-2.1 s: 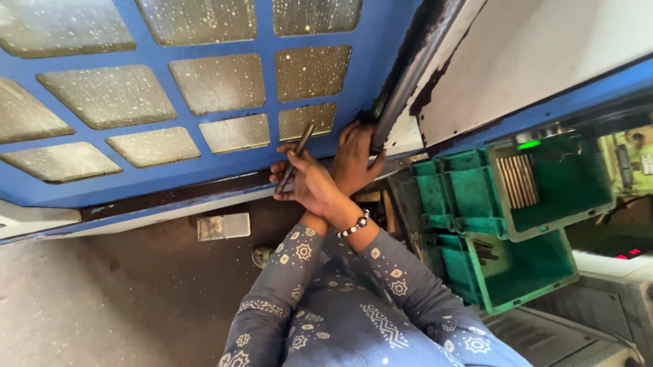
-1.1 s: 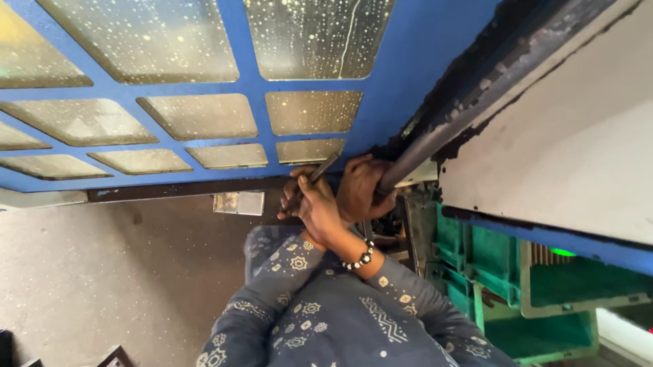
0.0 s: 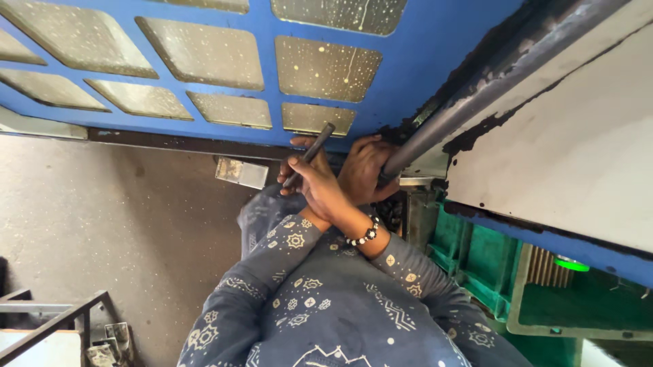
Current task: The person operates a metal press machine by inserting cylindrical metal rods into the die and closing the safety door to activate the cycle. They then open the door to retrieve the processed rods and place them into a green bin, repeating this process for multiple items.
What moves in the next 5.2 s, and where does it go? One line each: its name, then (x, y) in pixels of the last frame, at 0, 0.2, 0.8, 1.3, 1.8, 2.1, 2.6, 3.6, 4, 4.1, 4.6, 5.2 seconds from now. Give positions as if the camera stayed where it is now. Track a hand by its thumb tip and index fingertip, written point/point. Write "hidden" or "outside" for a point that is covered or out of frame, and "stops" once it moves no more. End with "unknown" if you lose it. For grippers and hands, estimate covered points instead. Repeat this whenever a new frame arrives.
dark steel rod: (309, 156) (307, 155) (301, 161) (298, 160) (303, 158) (302, 160) (300, 161) (300, 161) (300, 160) (300, 161) stops
right hand: (294, 160)/(295, 143) (291, 161)/(294, 143) (327, 135)/(282, 150) (319, 138)/(283, 151) (318, 140)/(287, 154) (318, 140)/(290, 155) (316, 141)/(288, 155) (316, 140)/(288, 153) (316, 140)/(287, 154) (316, 140)/(286, 153) (316, 140)/(285, 153) (320, 139)/(281, 155)

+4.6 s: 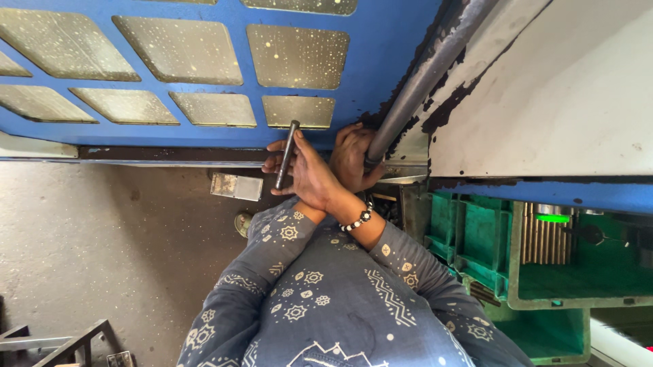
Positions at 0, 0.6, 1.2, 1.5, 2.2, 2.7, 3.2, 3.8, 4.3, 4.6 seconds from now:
right hand: (300, 133)/(272, 150) (304, 132)/(267, 151) (310, 128)/(261, 159) (314, 130)/(260, 166) (313, 129)/(264, 158) (312, 129)/(267, 156) (309, 131)/(274, 155) (306, 133)/(282, 149) (305, 132)/(276, 148) (305, 131)/(275, 148)

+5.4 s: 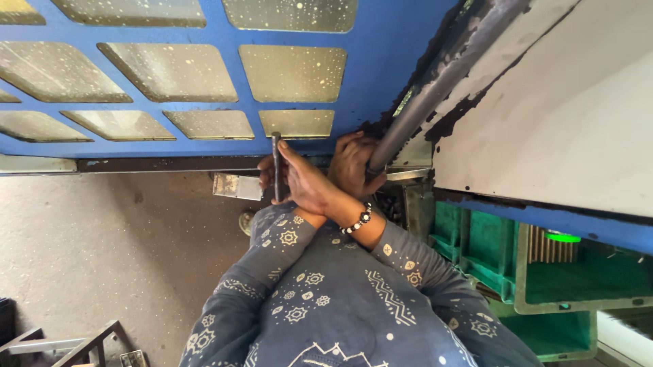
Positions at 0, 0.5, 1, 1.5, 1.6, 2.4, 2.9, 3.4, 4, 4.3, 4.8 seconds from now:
dark steel rod: (276, 167) (266, 169) (284, 163) (291, 162) (293, 163) (303, 165) (303, 173) (303, 178) (291, 178) (281, 161) (268, 162)
left hand: (383, 174)/(377, 145) (379, 179)/(380, 146) (383, 178)/(383, 145) (387, 176)/(385, 143) (389, 175)/(385, 142) (390, 173)/(384, 142) (386, 165)/(375, 148) (386, 166)/(376, 149) (388, 173)/(376, 139) (404, 160)/(397, 135) (402, 163)/(392, 137)
right hand: (285, 142)/(263, 168) (278, 141)/(253, 165) (305, 141)/(274, 157) (311, 146)/(284, 154) (313, 145)/(287, 153) (322, 144)/(294, 155) (317, 150)/(291, 161) (318, 154)/(290, 167) (290, 169)/(277, 165) (273, 156)/(266, 148) (263, 153)/(256, 149)

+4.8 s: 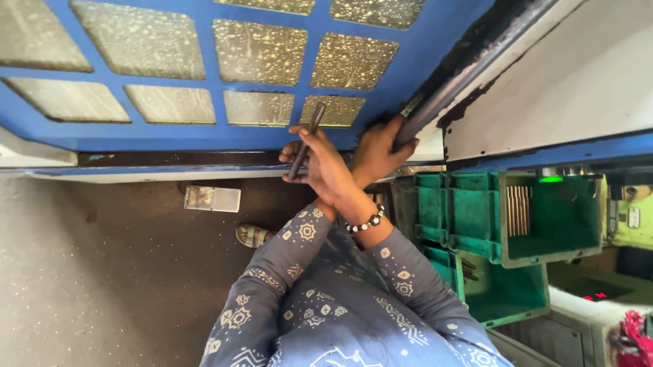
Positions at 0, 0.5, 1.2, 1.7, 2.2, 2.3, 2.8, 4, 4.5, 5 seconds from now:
dark steel rod: (306, 142) (256, 163) (359, 201) (336, 192) (257, 103) (230, 83) (197, 47) outside stops
shiny machined steel rod: hidden hidden hidden hidden hidden hidden (185, 11) (196, 55) (279, 101) (469, 218)
blue windowed sliding door with black edge: (240, 66) (170, 58) (101, 36) outside outside outside outside outside outside (113, 113)
left hand: (416, 142)/(406, 123) (381, 141)/(370, 116) (294, 131)/(283, 125) (211, 124)/(201, 127) (192, 123)/(176, 121) (178, 124)/(169, 124) (100, 121)/(99, 124) (99, 130)/(95, 133) (101, 124)/(96, 127) (95, 101)/(79, 108)
right hand: (305, 132)/(293, 131) (248, 151)/(244, 162) (357, 196)/(345, 189) (329, 170)/(320, 167) (247, 69)/(239, 74) (223, 44)/(212, 44) (221, 12)/(206, 8) (171, 42)/(186, 10) (279, 78)/(266, 94) (468, 218)/(473, 200)

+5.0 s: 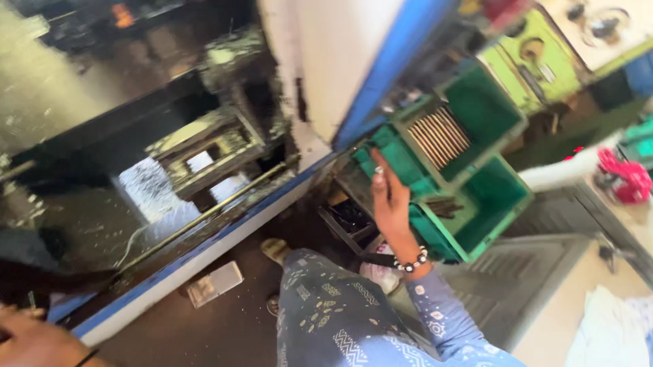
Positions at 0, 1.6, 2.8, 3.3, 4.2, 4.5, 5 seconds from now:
dull steel rod: hidden (454, 196) outside outside outside outside outside
blue windowed sliding door with black edge: (26, 291) hidden outside hidden hidden hidden hidden
left hand: (2, 291)/outside (271, 192)/(251, 186) outside outside outside outside outside
right hand: (376, 177)/(376, 158) (440, 219)/(435, 205) outside outside outside outside outside

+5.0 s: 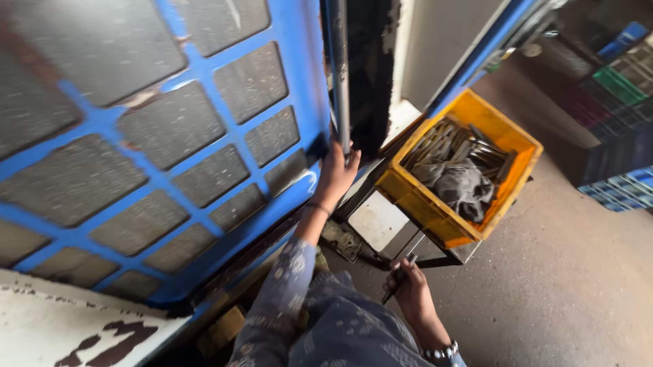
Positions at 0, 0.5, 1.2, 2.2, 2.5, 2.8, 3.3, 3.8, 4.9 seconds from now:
dull steel rod: (399, 279) (282, 183) (217, 152) (190, 152) (188, 152) (178, 164) stops
shiny machined steel rod: hidden hidden (223, 144) (208, 146) (203, 141) (211, 164) (219, 168) (262, 158) (506, 106)
blue windowed sliding door with rust patches: (163, 143) (45, 207) (57, 299) (37, 332) (52, 317) (53, 309) (64, 298) (93, 261) (125, 253)
left hand: (358, 152)/(342, 137) (248, 226)/(242, 232) (210, 273)/(209, 283) (200, 276)/(196, 281) (199, 274)/(197, 279) (201, 273)/(196, 279) (203, 271)/(197, 276) (198, 264)/(191, 272) (192, 257)/(166, 260)
right hand: (407, 259)/(398, 267) (275, 173)/(267, 171) (230, 125)/(216, 140) (196, 137)/(188, 143) (196, 138)/(186, 141) (185, 150)/(177, 157) (206, 173)/(201, 154) (250, 150)/(247, 159) (506, 106)/(496, 92)

